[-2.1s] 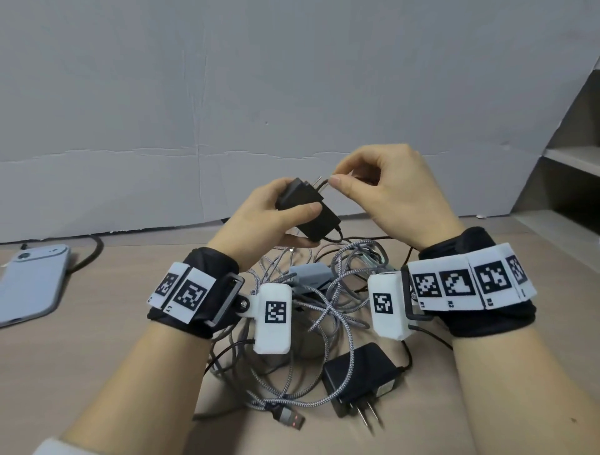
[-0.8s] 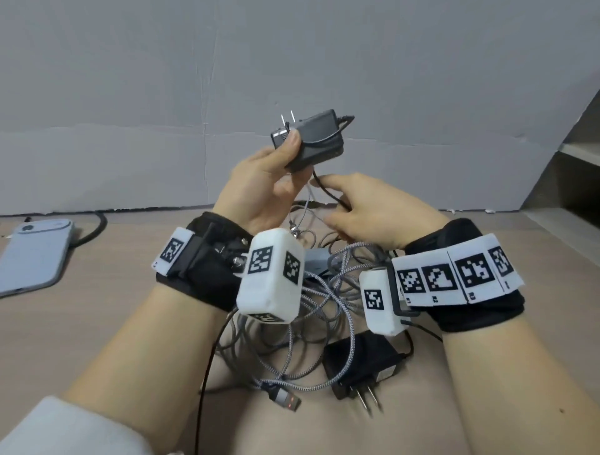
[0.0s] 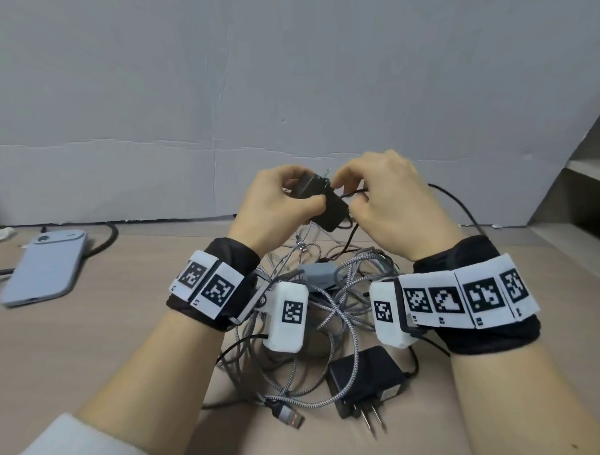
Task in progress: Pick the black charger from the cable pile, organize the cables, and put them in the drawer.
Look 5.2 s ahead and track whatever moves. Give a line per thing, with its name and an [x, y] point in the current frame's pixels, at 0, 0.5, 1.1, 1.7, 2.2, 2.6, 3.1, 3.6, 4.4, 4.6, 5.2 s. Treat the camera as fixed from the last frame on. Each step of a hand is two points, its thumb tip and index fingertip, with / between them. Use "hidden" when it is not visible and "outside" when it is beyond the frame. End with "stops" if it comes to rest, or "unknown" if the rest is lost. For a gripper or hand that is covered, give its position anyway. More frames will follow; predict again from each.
black charger with thin cord: [321, 201] [334, 229] [324, 196] [339, 233] [336, 178] [332, 173] [299, 177] [337, 228] [323, 227] [312, 202] [293, 187]
left hand: [323, 200]/[321, 184] [324, 213]/[336, 211] [306, 190]/[316, 178] [325, 224]/[349, 198] [318, 174]/[326, 172] [319, 173]/[310, 168] [307, 183]/[296, 155] [333, 218]/[343, 192] [313, 222]/[335, 196] [303, 198]/[315, 170] [293, 188]/[294, 159]
right hand: [367, 193]/[333, 184] [374, 180]/[355, 182] [359, 183]/[364, 210] [377, 172]/[373, 189] [342, 229]/[337, 228] [323, 248]/[319, 224] [341, 200]/[331, 192] [352, 173]/[338, 163] [365, 174]/[348, 171] [376, 189]/[342, 195] [355, 207]/[367, 220]

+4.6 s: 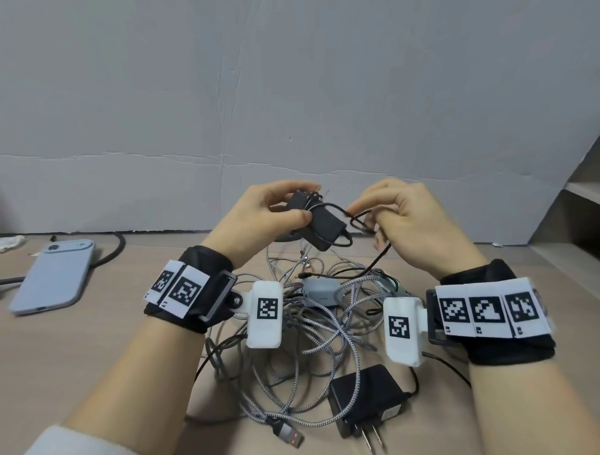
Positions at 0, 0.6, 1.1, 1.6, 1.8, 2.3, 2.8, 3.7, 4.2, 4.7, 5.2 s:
black charger with thin cord: [317, 221] [299, 206] [324, 237] [346, 205] [327, 165] [294, 181] [302, 239] [306, 214] [296, 218] [288, 211] [264, 144]
left hand: [308, 217]/[321, 190] [299, 207]/[301, 179] [316, 233]/[334, 200] [318, 204]/[331, 185] [303, 169]/[318, 173] [301, 188]/[273, 165] [300, 212]/[315, 199] [280, 201]/[296, 178] [265, 197]/[282, 183] [258, 193]/[275, 180] [225, 145]/[233, 132]
right hand: [379, 210]/[346, 215] [359, 227]/[370, 240] [371, 176]/[370, 206] [350, 208]/[345, 233] [323, 219]/[332, 232] [295, 256]/[301, 265] [323, 193]/[329, 194] [332, 159]/[340, 166] [320, 140]/[327, 149] [323, 141]/[330, 149] [278, 205]/[274, 216]

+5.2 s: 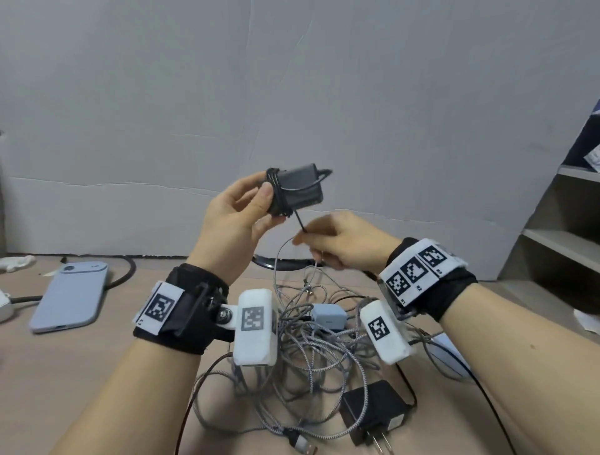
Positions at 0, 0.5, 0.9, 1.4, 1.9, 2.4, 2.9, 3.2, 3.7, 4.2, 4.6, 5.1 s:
black charger with thin cord: [295, 189] [289, 225] [301, 231] [303, 250] [307, 262] [298, 265] [302, 266] [307, 268] [306, 265] [307, 271] [295, 256] [293, 247]
left hand: [267, 189]/[272, 178] [279, 211]/[282, 198] [285, 204]/[290, 204] [296, 237]/[290, 242] [297, 245]/[297, 251] [293, 250]/[293, 250] [294, 251]/[295, 249] [303, 258]/[303, 256] [303, 249]/[303, 250] [306, 247]/[305, 243] [293, 232]/[291, 236] [294, 226]/[290, 228]
right hand: [301, 238]/[296, 247] [297, 229]/[299, 234] [303, 211]/[314, 219] [305, 230]/[314, 237] [305, 256]/[320, 255] [304, 253]/[323, 270] [326, 231]/[319, 237] [315, 216]/[318, 222] [304, 230]/[322, 231] [304, 232]/[313, 238] [309, 240]/[298, 231] [285, 261]/[313, 249]

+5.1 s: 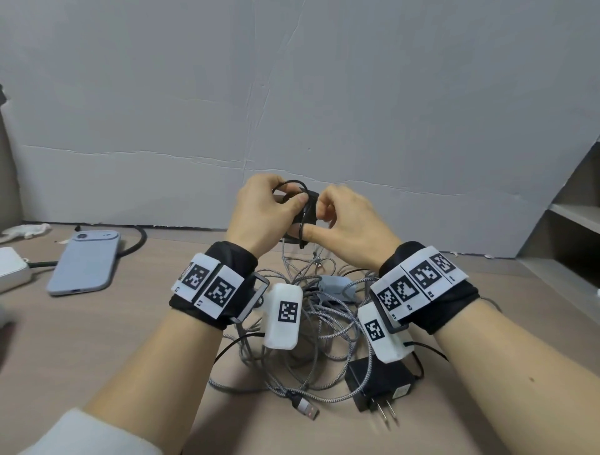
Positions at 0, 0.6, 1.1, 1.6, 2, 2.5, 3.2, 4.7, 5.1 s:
black charger with thin cord: [300, 216] [302, 213] [288, 200] [316, 206] [322, 227] [340, 224] [386, 210] hidden hidden
left hand: [301, 194]/[297, 196] [297, 190]/[293, 185] [283, 180]/[281, 175] [296, 182]/[294, 184] [302, 218]/[313, 202] [319, 216]/[337, 188] [365, 183]/[370, 200] outside outside
right hand: [291, 229]/[322, 218] [316, 213]/[325, 227] [314, 201]/[315, 212] [349, 171]/[344, 190] [355, 175]/[353, 197] [348, 186]/[339, 199] [357, 202]/[370, 186] unknown

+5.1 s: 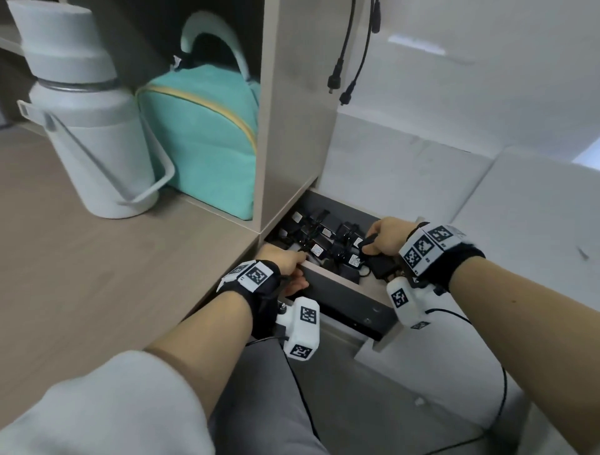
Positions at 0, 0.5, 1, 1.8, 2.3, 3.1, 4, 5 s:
black charger with thin cord: [379, 258] [376, 274] [378, 281] [381, 283] hidden hidden hidden hidden
left hand: [306, 258]/[300, 273] [304, 253]/[299, 274] [304, 252]/[298, 276] [310, 233]/[306, 259] [19, 177]/[16, 208] unknown
right hand: [362, 240]/[371, 237] [373, 268]/[372, 258] [374, 268]/[380, 261] [340, 245]/[346, 243] [42, 249]/[55, 236] unknown

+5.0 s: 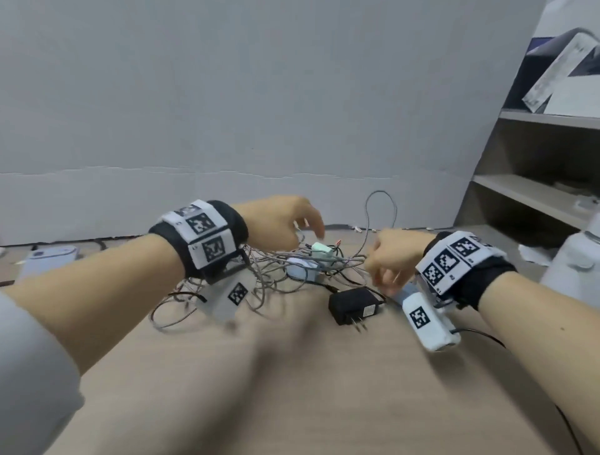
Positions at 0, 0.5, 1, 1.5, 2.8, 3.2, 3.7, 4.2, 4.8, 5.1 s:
black charger with white label: [353, 305] [352, 300] [396, 191] [357, 104] [346, 209] [338, 202] [343, 208] [314, 223] [292, 183] [293, 147]
tangled pile of grey cables and small plugs: [277, 267] [297, 237] [195, 307] stops
left hand: [289, 235]/[327, 236] [298, 267]/[314, 229] [347, 241]/[358, 231] [364, 130]/[372, 129] [356, 231]/[360, 221] [352, 232]/[339, 225] [356, 233]/[345, 224] [330, 247]/[319, 241] [314, 209]/[306, 198] [315, 175]/[301, 165]
right hand: [376, 274]/[380, 279] [353, 330]/[335, 264] [365, 187]/[368, 189] [388, 124]/[362, 140] [366, 172]/[361, 200] [355, 259]/[352, 253] [363, 270]/[362, 278] [381, 272]/[385, 275] [379, 256]/[371, 258] [388, 232]/[383, 231]

